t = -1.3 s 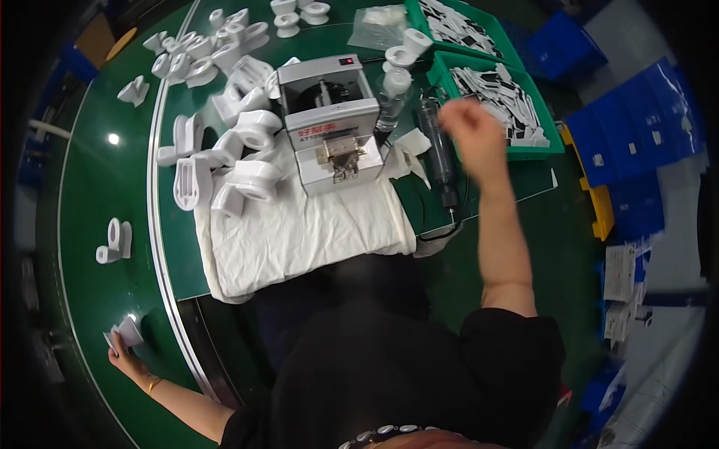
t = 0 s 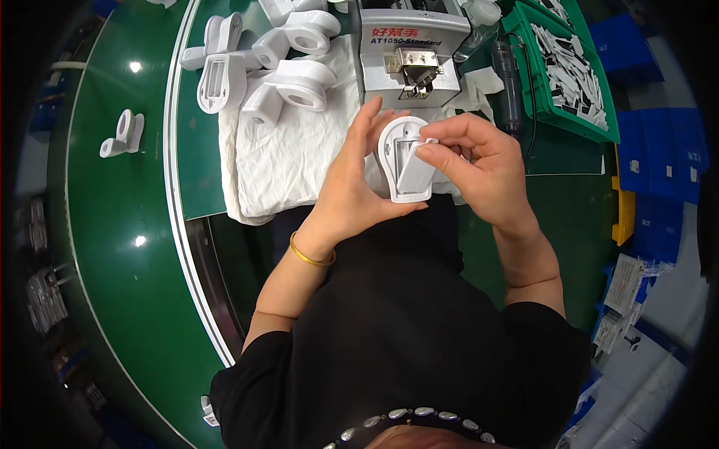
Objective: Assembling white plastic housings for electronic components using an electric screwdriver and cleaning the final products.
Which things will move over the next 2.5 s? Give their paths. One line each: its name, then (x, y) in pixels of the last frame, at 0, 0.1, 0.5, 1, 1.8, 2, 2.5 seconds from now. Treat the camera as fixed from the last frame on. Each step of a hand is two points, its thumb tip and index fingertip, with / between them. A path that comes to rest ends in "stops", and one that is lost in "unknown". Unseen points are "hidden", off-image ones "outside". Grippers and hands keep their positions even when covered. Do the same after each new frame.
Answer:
white plastic housing: (406, 159) (404, 161) (407, 170) (410, 178) (400, 180) stops
white plastic battery cover: (417, 169) (414, 171) (409, 180) (413, 190) (403, 192) (401, 192) (399, 196)
dark gray electric screwdriver: (509, 90) (509, 90) (509, 90) (509, 90) (533, 61) (518, 50) (441, 33)
small off-white rag: (476, 91) (476, 91) (476, 91) (476, 91) (437, 35) (434, 50) (421, 110)
left hand: (421, 205)/(381, 96) (418, 206)/(381, 98) (417, 212)/(379, 110) (416, 215)/(400, 130) (399, 210)/(410, 176) (396, 211)/(407, 177) (393, 214)/(405, 180)
right hand: (423, 155)/(423, 136) (421, 161)/(419, 134) (412, 162)/(408, 110) (418, 166)/(413, 117) (535, 29)/outside (507, 9)/outside (402, 74)/outside

